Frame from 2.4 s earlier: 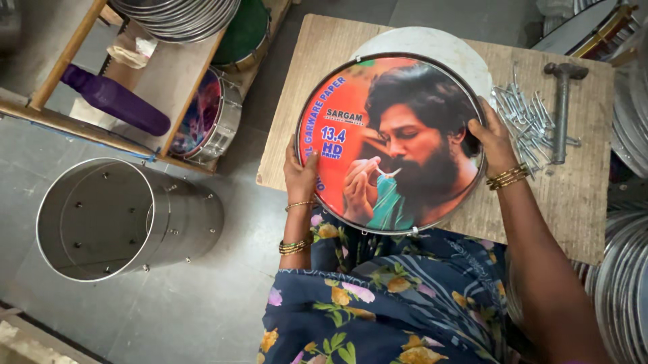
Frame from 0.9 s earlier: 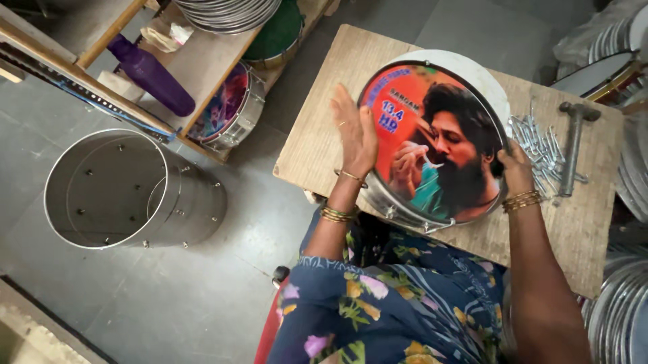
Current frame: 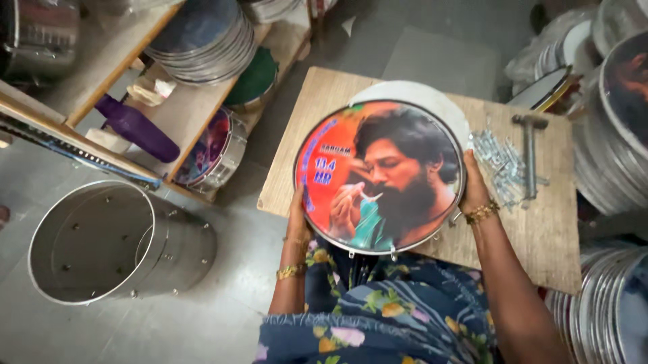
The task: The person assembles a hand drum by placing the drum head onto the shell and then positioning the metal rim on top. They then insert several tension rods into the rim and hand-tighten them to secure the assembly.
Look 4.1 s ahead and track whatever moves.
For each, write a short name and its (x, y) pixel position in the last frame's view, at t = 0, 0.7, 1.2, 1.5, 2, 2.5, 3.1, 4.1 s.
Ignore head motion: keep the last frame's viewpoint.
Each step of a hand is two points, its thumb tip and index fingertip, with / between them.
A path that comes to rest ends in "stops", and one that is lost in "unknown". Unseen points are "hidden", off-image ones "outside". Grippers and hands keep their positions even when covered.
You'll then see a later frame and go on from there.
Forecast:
steel hand drum with printed head: (380, 178) (401, 174) (399, 166) (391, 176) (390, 174) (399, 178) (399, 180) (407, 177)
left hand: (300, 186)/(313, 180) (339, 223)/(380, 223) (322, 199)/(326, 189) (371, 181)/(359, 150) (367, 180)/(361, 166) (370, 183)/(365, 167) (369, 213)/(357, 186) (370, 212)/(361, 190)
right hand: (470, 150)/(448, 145) (426, 107)/(422, 92) (417, 85)/(422, 82) (412, 91)/(415, 93) (412, 92)/(413, 90) (394, 118)/(389, 89) (385, 146)/(369, 129) (504, 141)/(508, 122)

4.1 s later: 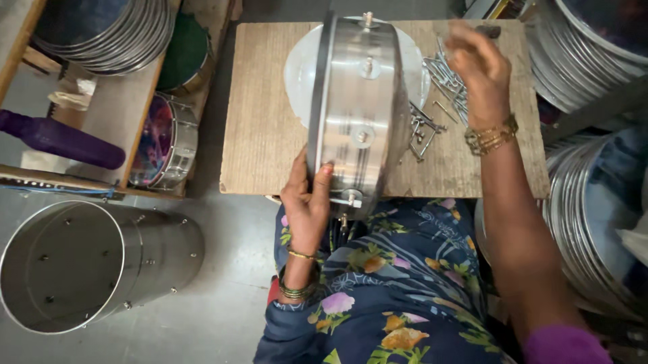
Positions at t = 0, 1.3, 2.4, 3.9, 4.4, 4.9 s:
steel hand drum with printed head: (357, 119) (345, 119) (344, 124) (361, 117) stops
hooked metal tension rod: hidden hidden (338, 146) (342, 125) (334, 124) (347, 133)
small metal nut: hidden hidden hidden hidden (439, 110) (386, 137)
left hand: (326, 166)/(314, 145) (322, 158)/(305, 136) (345, 162)/(328, 134) (331, 157)/(303, 123) (323, 157)/(295, 124) (334, 166)/(304, 133)
right hand: (454, 58)/(455, 35) (461, 126)/(466, 123) (349, 132)/(318, 115) (428, 158)/(424, 153) (446, 120)/(441, 114) (391, 137)/(390, 125)

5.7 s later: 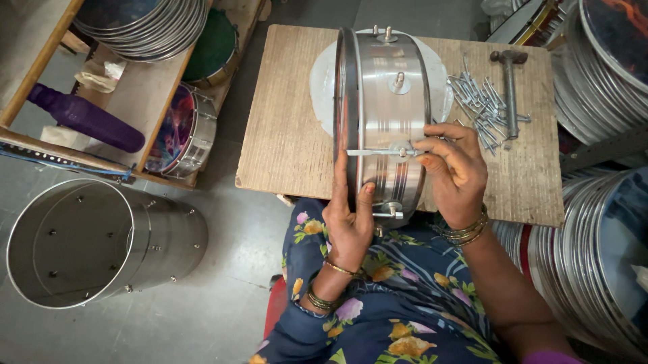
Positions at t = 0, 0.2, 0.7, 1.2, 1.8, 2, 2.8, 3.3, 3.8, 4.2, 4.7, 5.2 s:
steel hand drum with printed head: (381, 127) (380, 129) (382, 140) (381, 137) (384, 138) (384, 140) (377, 141) (380, 142) stops
hooked metal tension rod: (380, 153) (379, 156) (381, 192) (377, 188) (376, 189) (376, 188) (367, 184) (370, 186) stops
small metal nut: (416, 153) (416, 157) (416, 188) (411, 189) (406, 188) (410, 190) (401, 184) (403, 189) (403, 183) (405, 187) (404, 188) (407, 196)
left hand: (368, 184)/(338, 152) (367, 186)/(336, 153) (369, 219)/(343, 193) (365, 212)/(338, 186) (365, 215)/(337, 188) (364, 213)/(335, 186) (356, 210)/(325, 183) (358, 211)/(329, 184) (358, 209)/(330, 182) (360, 210)/(332, 182) stops
right hand: (419, 152)/(420, 140) (416, 158)/(419, 146) (414, 190)/(416, 177) (405, 195)/(414, 178) (398, 193)/(414, 182) (401, 195)/(412, 179) (394, 189)/(404, 176) (396, 198)/(408, 179) (399, 186)/(407, 174) (405, 196)/(410, 175) (403, 188)/(406, 180) (400, 201)/(409, 183)

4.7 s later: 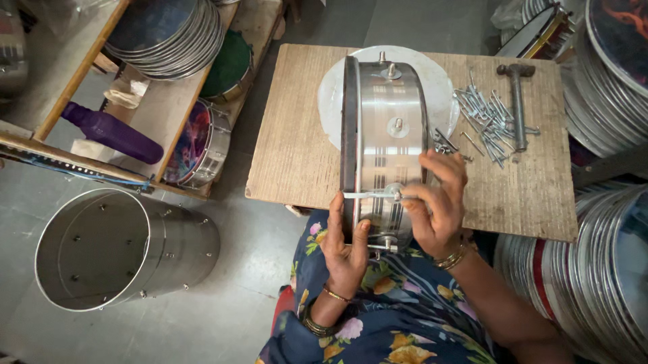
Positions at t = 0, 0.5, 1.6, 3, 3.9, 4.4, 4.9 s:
left hand: (364, 220)/(337, 193) (364, 221)/(336, 196) (366, 223)/(339, 198) (366, 222)/(340, 197) (367, 222)/(344, 197) (365, 220)/(352, 201) (364, 219)/(350, 198)
right hand: (404, 197)/(406, 189) (400, 209)/(409, 191) (400, 199)/(406, 189) (398, 200)/(408, 190) (400, 199)/(409, 189) stops

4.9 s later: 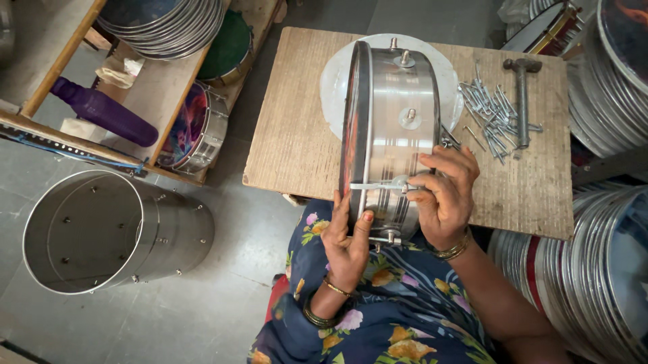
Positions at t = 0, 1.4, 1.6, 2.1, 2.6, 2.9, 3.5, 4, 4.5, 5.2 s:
steel hand drum with printed head: (391, 142) (392, 147) (394, 151) (374, 168) (391, 182) (394, 187) (410, 150) (396, 148) (390, 142) (385, 145)
hooked metal tension rod: (382, 186) (378, 192) (375, 200) (349, 241) (372, 265) (374, 261) (380, 238) (360, 235) (360, 235) (355, 236)
small metal nut: (411, 187) (406, 195) (399, 205) (370, 246) (391, 268) (394, 265) hidden hidden hidden hidden
left hand: (368, 211)/(355, 189) (355, 212)/(337, 178) (348, 173)/(329, 138) (345, 161)/(330, 136) (373, 186)/(355, 153) (374, 182)/(359, 146) (382, 164)/(371, 131) (362, 169)/(348, 134) (357, 192)/(349, 161) (324, 215)/(209, 94)
right hand: (406, 188)/(414, 181) (399, 198)/(409, 188) (392, 208)/(401, 197) (437, 188)/(433, 175) (405, 144)/(407, 129) (411, 135)/(414, 131) (422, 120)/(430, 111) (405, 134)/(410, 125) (393, 134)/(399, 124) (389, 142)/(397, 131)

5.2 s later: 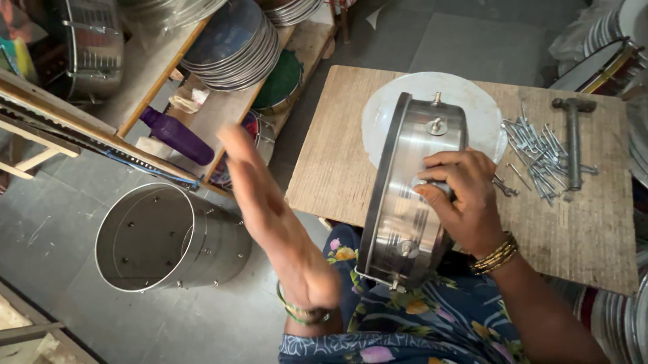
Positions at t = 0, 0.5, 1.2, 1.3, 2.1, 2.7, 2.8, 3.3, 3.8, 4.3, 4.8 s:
steel hand drum with printed head: (413, 192) (415, 195) (415, 199) (414, 196) (426, 192) (426, 182) (424, 181) (414, 179) (411, 179) (420, 184) (431, 184)
hooked metal tension rod: (380, 280) (390, 284) (391, 286) (389, 285) (398, 281) (397, 265) (392, 263) (390, 263) (391, 263) (394, 268) (400, 268)
hooked metal tension rod: hidden hidden hidden hidden hidden hidden hidden (476, 212) (508, 207) (488, 208) (497, 208)
left hand: (344, 277)/(253, 166) (410, 138)/(389, 94) (414, 120)/(402, 83) (388, 105)/(372, 62) (399, 209)/(373, 161) (390, 204)/(376, 171) (387, 202)/(375, 169) (377, 202)/(363, 172) (376, 204)/(363, 175) (383, 210)/(369, 179) (395, 206)/(382, 172)
right hand: (417, 189)/(425, 179) (413, 195)/(422, 183) (413, 196)/(420, 184) (414, 195)/(420, 184) (427, 182)/(436, 172) (483, 201)/(486, 198) (477, 211)/(479, 207) (486, 219)/(490, 220) (512, 214)/(513, 211) (495, 215)/(498, 210) (503, 221)/(516, 214)

